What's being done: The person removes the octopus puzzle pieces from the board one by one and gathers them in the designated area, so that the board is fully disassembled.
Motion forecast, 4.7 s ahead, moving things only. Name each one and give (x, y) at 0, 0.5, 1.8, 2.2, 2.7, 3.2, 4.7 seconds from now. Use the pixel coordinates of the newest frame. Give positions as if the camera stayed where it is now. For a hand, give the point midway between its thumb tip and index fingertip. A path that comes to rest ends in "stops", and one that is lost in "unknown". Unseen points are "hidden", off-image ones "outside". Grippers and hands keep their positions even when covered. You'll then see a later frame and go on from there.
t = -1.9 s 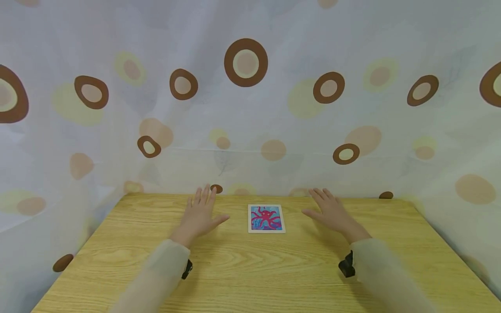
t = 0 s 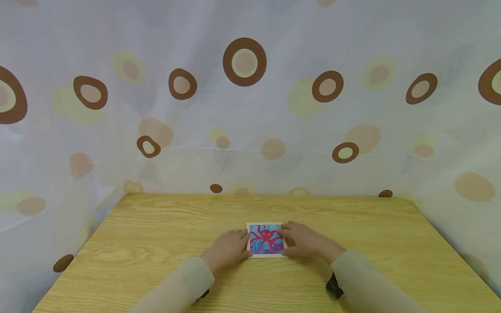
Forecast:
square wooden puzzle board: (266, 239) (268, 257) stops
small blue corner puzzle piece: (255, 230) (255, 245) (255, 246) (256, 245) (256, 244) (273, 228) (298, 216)
wide blue puzzle piece with red edge: (265, 229) (267, 244) hidden hidden hidden (268, 244) (268, 244)
blue corner puzzle piece with red arc: (276, 229) (278, 245) hidden hidden hidden (279, 245) (279, 245)
blue puzzle piece with red stripe: (255, 238) (256, 257) stops
mostly red puzzle piece: (266, 237) (268, 256) stops
red and blue striped puzzle piece: (277, 238) (279, 257) stops
left hand: (257, 241) (257, 258) (258, 248) unknown
right hand: (284, 237) (288, 255) (263, 242) (264, 239) (263, 237) (281, 222) (305, 212)

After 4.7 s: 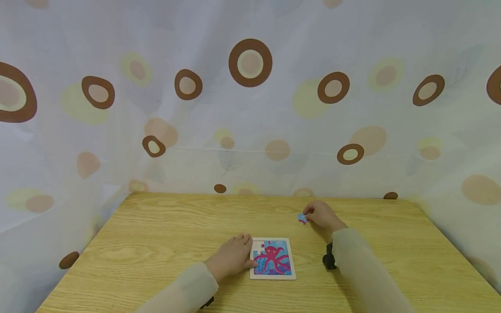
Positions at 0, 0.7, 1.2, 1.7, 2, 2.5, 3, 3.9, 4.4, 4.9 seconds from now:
wide blue puzzle piece with red edge: (271, 245) (271, 245) (269, 246) (270, 245) (270, 245) (270, 244) (271, 243) (290, 227) (335, 216) (346, 218)
right hand: (308, 213) (287, 219) (270, 243) (269, 244) (270, 244) (273, 241) (276, 240) (298, 220) (340, 210) (352, 213)

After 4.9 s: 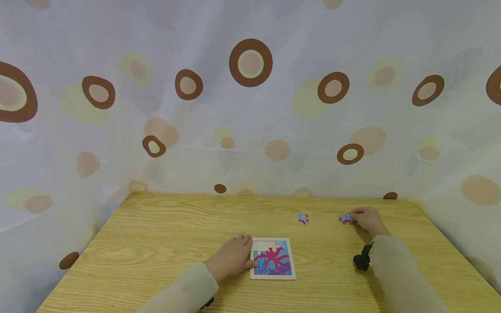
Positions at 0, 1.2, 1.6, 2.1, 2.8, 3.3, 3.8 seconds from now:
right hand: (352, 213) (320, 207) (292, 229) (283, 247) (282, 247) (285, 239) (289, 235)

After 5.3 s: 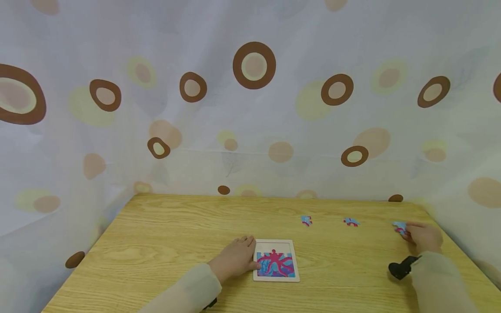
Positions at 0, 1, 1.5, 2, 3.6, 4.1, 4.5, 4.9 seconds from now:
blue puzzle piece with red stripe: (263, 258) (263, 258) (263, 258) (263, 258) (263, 258) (264, 258) (267, 253) (303, 243)

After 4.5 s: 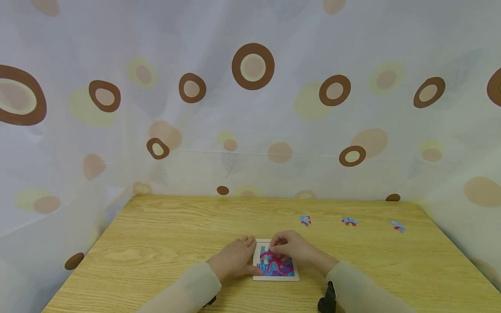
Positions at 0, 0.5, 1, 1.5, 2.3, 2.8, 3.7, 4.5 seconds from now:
blue puzzle piece with red stripe: (267, 253) (302, 243) (316, 253) stops
right hand: (275, 244) (307, 235) (320, 243) (319, 245) (298, 239) (280, 248) stops

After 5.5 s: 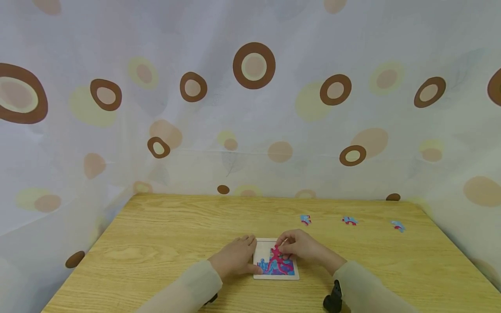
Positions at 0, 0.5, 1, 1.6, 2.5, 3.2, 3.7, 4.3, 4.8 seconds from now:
mostly red puzzle piece: (276, 253) (277, 253) (295, 243) (354, 250) (370, 259) stops
right hand: (281, 244) (281, 244) (301, 233) (356, 239) (366, 243) (304, 240) (287, 251) (287, 253) (291, 256)

